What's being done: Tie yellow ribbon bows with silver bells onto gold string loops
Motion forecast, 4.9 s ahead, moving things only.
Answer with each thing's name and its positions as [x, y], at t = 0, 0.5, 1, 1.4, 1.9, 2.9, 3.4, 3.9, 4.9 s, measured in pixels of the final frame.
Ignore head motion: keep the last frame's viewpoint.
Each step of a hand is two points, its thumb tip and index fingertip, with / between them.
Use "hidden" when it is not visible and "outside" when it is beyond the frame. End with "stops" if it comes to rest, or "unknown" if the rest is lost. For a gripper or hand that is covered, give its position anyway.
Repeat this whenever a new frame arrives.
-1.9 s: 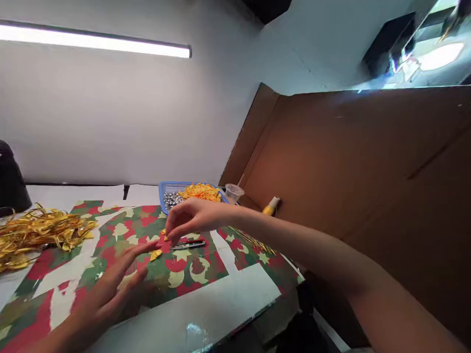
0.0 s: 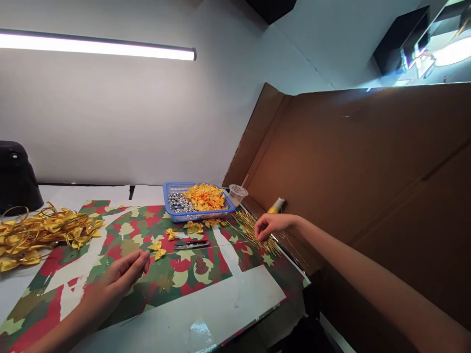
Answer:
yellow ribbon bow: [158, 249] [158, 249] [158, 249] [158, 249] [158, 249] [158, 249] [158, 249] [158, 249] [151, 262]
gold string: [204, 248] [210, 255] [211, 255] [215, 252] [216, 262] [214, 269] [221, 268] stops
right hand: [257, 242]/[259, 240] [259, 237]/[265, 239] [264, 241]/[269, 242] [269, 236]/[273, 239] [272, 244]/[275, 244] [156, 267]/[162, 275] [163, 266]/[167, 273] [170, 245]/[174, 252] [160, 261]/[162, 267]

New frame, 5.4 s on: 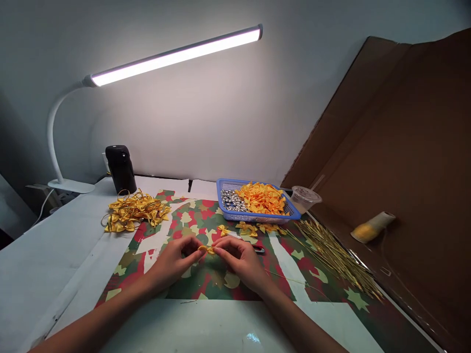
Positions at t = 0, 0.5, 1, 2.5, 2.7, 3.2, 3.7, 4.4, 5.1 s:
yellow ribbon bow: [208, 249] [208, 245] [208, 246] [208, 252] [208, 252] [209, 253] [209, 261] stops
left hand: [207, 249]/[204, 257] [206, 245]/[202, 253] [206, 246]/[201, 253] [209, 253]/[202, 261] [211, 254]/[203, 261] [211, 254]/[206, 262] [209, 258]/[201, 266] stops
right hand: [213, 248]/[213, 252] [215, 246]/[219, 254] [216, 247]/[221, 256] [215, 252]/[219, 265] [215, 251]/[216, 260] [213, 252]/[210, 256] [209, 254]/[208, 261] [211, 250]/[210, 246] [213, 250]/[210, 254]

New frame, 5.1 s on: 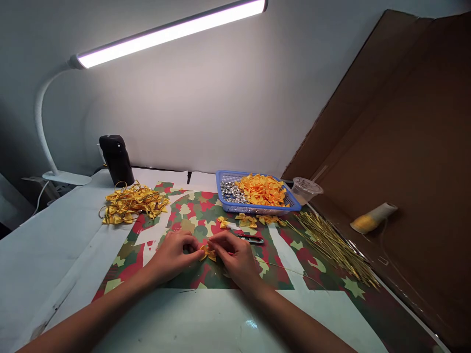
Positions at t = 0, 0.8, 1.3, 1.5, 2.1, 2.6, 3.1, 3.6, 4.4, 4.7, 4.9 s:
right hand: [210, 242]/[208, 246] [211, 242]/[209, 249] [212, 246]/[206, 253] [210, 247]/[204, 256] [210, 247]/[205, 254] [209, 244]/[210, 249] [208, 250]/[207, 256] [209, 253]/[206, 262] [208, 248]/[208, 254] stops

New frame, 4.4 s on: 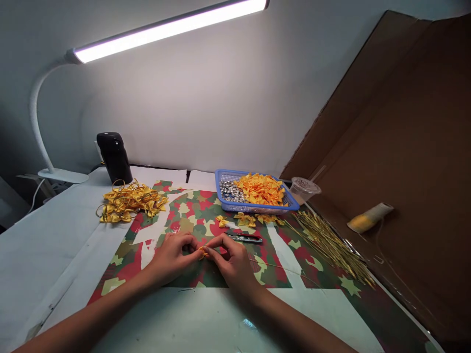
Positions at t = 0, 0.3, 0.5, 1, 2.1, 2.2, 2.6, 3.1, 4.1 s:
yellow ribbon bow: [204, 252] [202, 252] [201, 253] [203, 256] [204, 252] [206, 250] [208, 246] [205, 247] [207, 237]
left hand: [205, 248]/[199, 257] [205, 248]/[197, 258] [204, 252]/[196, 261] [207, 252]/[199, 264] [209, 249]/[202, 259] [209, 247]/[202, 257] [210, 244]/[203, 253] [209, 245]/[202, 256] [207, 236]/[202, 243]
right hand: [206, 247]/[207, 253] [205, 246]/[206, 250] [205, 246]/[206, 250] [207, 248]/[208, 257] [208, 246]/[210, 254] [208, 242]/[212, 249] [210, 238]/[213, 244] [208, 240]/[213, 247] [213, 236]/[215, 241]

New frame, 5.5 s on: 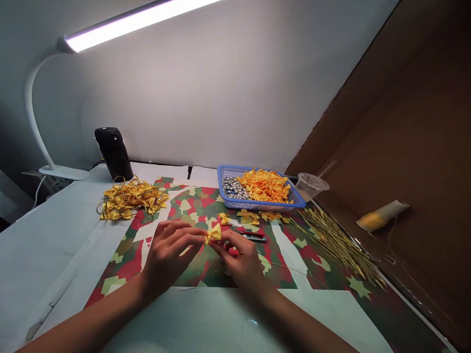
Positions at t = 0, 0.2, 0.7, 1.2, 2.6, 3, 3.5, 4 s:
yellow ribbon bow: [213, 234] [213, 235] [205, 227] [212, 252] [209, 256] stops
left hand: [201, 239]/[204, 245] [202, 239]/[205, 244] [202, 231]/[199, 234] [212, 249]/[208, 252] [211, 253]/[204, 258] [210, 253]/[204, 259] [211, 254]/[203, 258] [208, 258]/[202, 259]

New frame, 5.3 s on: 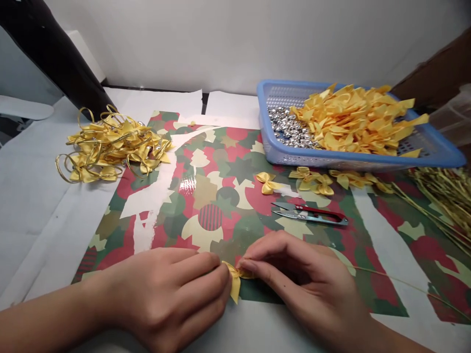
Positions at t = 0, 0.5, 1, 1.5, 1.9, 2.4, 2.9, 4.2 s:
yellow ribbon bow: [235, 277] [236, 278] [235, 279] [235, 279] [236, 279] [233, 265] [233, 252] [253, 218]
gold string: [379, 274] [372, 272] [371, 272] [369, 271] [371, 271] [407, 291] [468, 340] [442, 311]
left hand: [209, 308]/[237, 308] [216, 312]/[227, 301] [215, 312]/[222, 310] [217, 315]/[227, 304] [213, 321]/[243, 317] [217, 279]/[211, 284] [215, 261]/[220, 261] [186, 257]/[181, 273]
right hand: [244, 259]/[245, 269] [251, 268]/[246, 277] [253, 270]/[249, 276] [256, 274]/[247, 289] [255, 278]/[245, 288] [249, 285]/[242, 289] [240, 299]/[244, 247] [261, 229]/[268, 232]

